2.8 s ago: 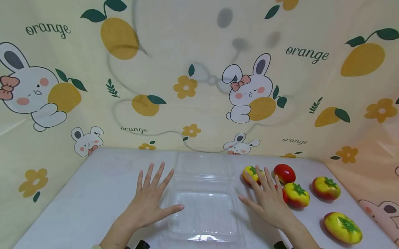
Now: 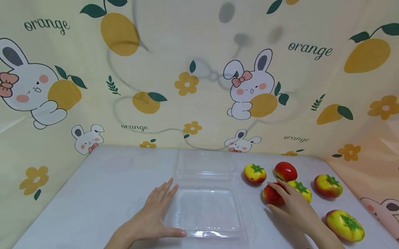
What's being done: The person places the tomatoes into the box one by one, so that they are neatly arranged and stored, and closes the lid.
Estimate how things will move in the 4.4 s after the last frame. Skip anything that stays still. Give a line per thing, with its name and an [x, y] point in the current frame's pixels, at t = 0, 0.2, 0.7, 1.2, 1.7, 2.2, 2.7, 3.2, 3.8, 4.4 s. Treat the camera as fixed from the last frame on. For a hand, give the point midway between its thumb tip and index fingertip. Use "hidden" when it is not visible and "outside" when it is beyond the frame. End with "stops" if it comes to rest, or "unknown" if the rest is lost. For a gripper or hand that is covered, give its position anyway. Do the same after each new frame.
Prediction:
red and yellow tomato: [272, 194] [273, 195] [275, 192] [270, 189] [266, 187] [259, 184] [249, 179] [238, 176] [226, 176] [211, 179]
right hand: [271, 197] [271, 197] [273, 192] [270, 191] [268, 187] [261, 184] [252, 180] [242, 176] [229, 176] [213, 179]

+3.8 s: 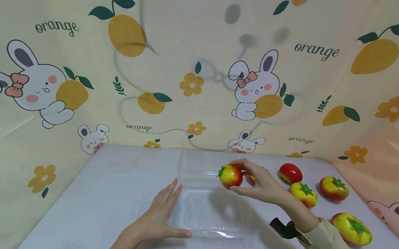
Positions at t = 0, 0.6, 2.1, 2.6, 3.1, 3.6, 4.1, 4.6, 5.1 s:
red and yellow tomato: [231, 176] [215, 179] [193, 191] [189, 198] [190, 194] stops
right hand: [234, 177] [218, 180] [194, 192] [194, 194] [195, 192] [207, 185] [228, 176] [246, 170] [254, 168]

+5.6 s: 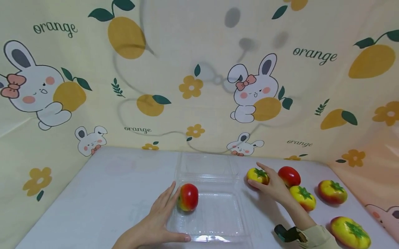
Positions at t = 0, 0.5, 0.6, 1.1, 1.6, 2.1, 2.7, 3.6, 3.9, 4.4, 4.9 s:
red and yellow tomato: [257, 178] [257, 178] [257, 178] [258, 178] [258, 177] [260, 174] [256, 171] [244, 176] [238, 180] [230, 184] [225, 189]
right hand: [256, 172] [258, 173] [258, 173] [259, 175] [260, 175] [261, 171] [259, 168] [247, 174] [241, 178] [232, 183] [227, 187]

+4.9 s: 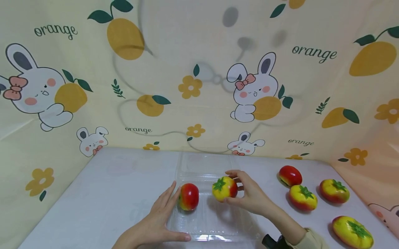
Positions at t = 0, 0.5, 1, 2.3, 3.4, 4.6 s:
red and yellow tomato: [224, 189] [218, 196] [214, 197] stops
right hand: [228, 186] [221, 192] [217, 193] [214, 192] [228, 187] [265, 185]

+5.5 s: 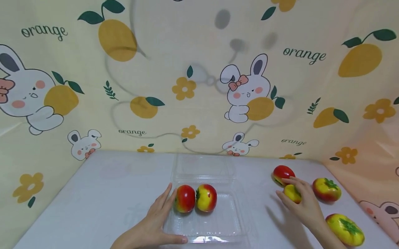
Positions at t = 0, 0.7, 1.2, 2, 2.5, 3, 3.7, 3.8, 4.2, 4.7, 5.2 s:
red and yellow tomato: [293, 194] [297, 196] [296, 197] [293, 196] [285, 191] [276, 187] [268, 185] [267, 184] [262, 184] [257, 184] [244, 185]
right hand: [283, 185] [295, 186] [300, 187] [296, 191] [289, 187] [279, 184] [271, 181] [271, 180] [268, 179] [262, 180] [248, 182]

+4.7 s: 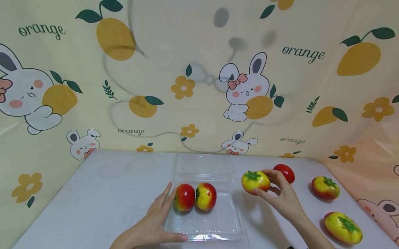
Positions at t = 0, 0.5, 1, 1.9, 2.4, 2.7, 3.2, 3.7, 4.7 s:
red and yellow tomato: [256, 183] [243, 184] [234, 187] [229, 193] stops
right hand: [261, 179] [247, 181] [238, 184] [230, 191] [227, 192] [226, 192] [231, 188] [243, 181] [265, 167]

